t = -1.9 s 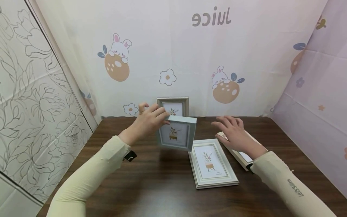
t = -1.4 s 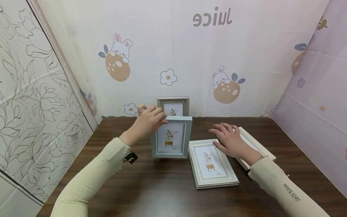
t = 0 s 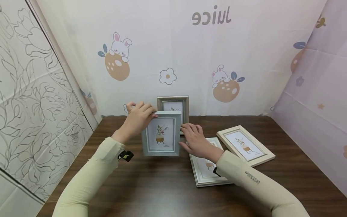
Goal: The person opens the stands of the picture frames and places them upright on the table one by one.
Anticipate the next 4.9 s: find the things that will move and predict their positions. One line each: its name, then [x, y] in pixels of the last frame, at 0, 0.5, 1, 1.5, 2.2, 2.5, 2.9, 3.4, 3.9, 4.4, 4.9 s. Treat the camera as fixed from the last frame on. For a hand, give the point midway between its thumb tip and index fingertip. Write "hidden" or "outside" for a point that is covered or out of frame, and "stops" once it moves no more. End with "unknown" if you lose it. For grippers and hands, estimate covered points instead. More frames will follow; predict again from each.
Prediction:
light blue picture frame: [161, 134] [149, 133] [142, 134] [140, 135] [139, 136] stops
left hand: [161, 115] [150, 114] [143, 114] [140, 115] [140, 115] [139, 116] [139, 117] [136, 119] [137, 118] [153, 117] [178, 126]
right hand: [185, 137] [172, 136] [164, 136] [162, 137] [162, 137] [162, 138] [162, 138] [161, 140] [163, 139] [179, 137] [201, 136]

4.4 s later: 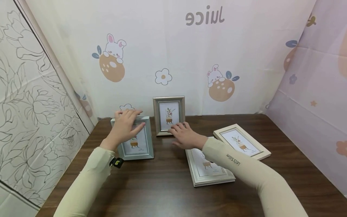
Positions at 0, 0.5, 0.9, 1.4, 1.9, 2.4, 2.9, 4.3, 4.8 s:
white picture frame: [207, 161] [207, 161] [207, 161] [207, 161] [207, 161] [208, 157] [208, 155] [212, 135] [207, 127]
left hand: [148, 118] [174, 126] [185, 135] [189, 144] [189, 146] [188, 138] [188, 128] [183, 122] [183, 121]
right hand: [176, 138] [197, 136] [204, 140] [204, 142] [205, 142] [205, 136] [206, 131] [212, 113] [213, 113]

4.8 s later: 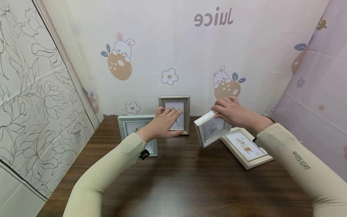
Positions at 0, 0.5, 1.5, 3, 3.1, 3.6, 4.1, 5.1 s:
white picture frame: [214, 127] [213, 116] [209, 103] [202, 107] [202, 106] [201, 108] stops
left hand: [188, 121] [187, 117] [183, 101] [193, 102] [193, 102] [190, 100] [190, 98] [187, 98]
right hand: [219, 114] [223, 114] [228, 113] [222, 116] stops

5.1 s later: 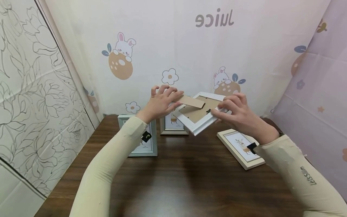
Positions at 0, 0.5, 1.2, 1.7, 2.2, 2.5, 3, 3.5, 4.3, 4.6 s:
white picture frame: [201, 110] [205, 109] [207, 108] [208, 113] [207, 116] [204, 122] [198, 129] [192, 140] [188, 146] [189, 146]
left hand: [187, 98] [186, 98] [192, 107] [196, 107] [206, 109] [204, 107] [197, 109] [189, 118] [186, 123] [185, 124]
right hand: [221, 118] [223, 112] [222, 105] [220, 105] [218, 105] [214, 106] [207, 110] [200, 120] [195, 124] [195, 125]

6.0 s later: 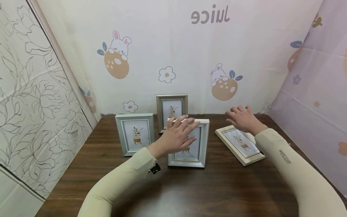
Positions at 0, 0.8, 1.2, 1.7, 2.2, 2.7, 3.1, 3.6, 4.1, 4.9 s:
cream wooden picture frame: [243, 144] [243, 144] [243, 144] [245, 143] [251, 143] [251, 142] [250, 141] [245, 137] [244, 133] [244, 119]
left hand: [203, 131] [217, 158] [217, 162] [216, 160] [212, 146] [209, 135] [203, 124] [200, 121] [199, 114] [188, 101]
right hand: [233, 118] [237, 126] [237, 131] [241, 126] [250, 123] [254, 120] [253, 118] [259, 116] [258, 112] [254, 97]

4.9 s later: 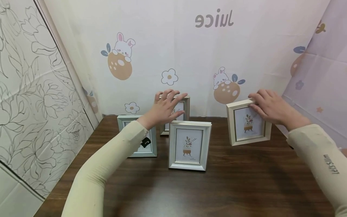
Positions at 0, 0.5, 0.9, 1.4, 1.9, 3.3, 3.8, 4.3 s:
cream wooden picture frame: [249, 122] [248, 118] [245, 111] [237, 99] [226, 95] [205, 105] [203, 105] [202, 107]
left hand: [191, 103] [184, 97] [184, 97] [186, 96] [189, 95] [199, 101] [198, 98] [199, 97]
right hand: [256, 101] [257, 99] [256, 98] [252, 98] [244, 98] [225, 108] stops

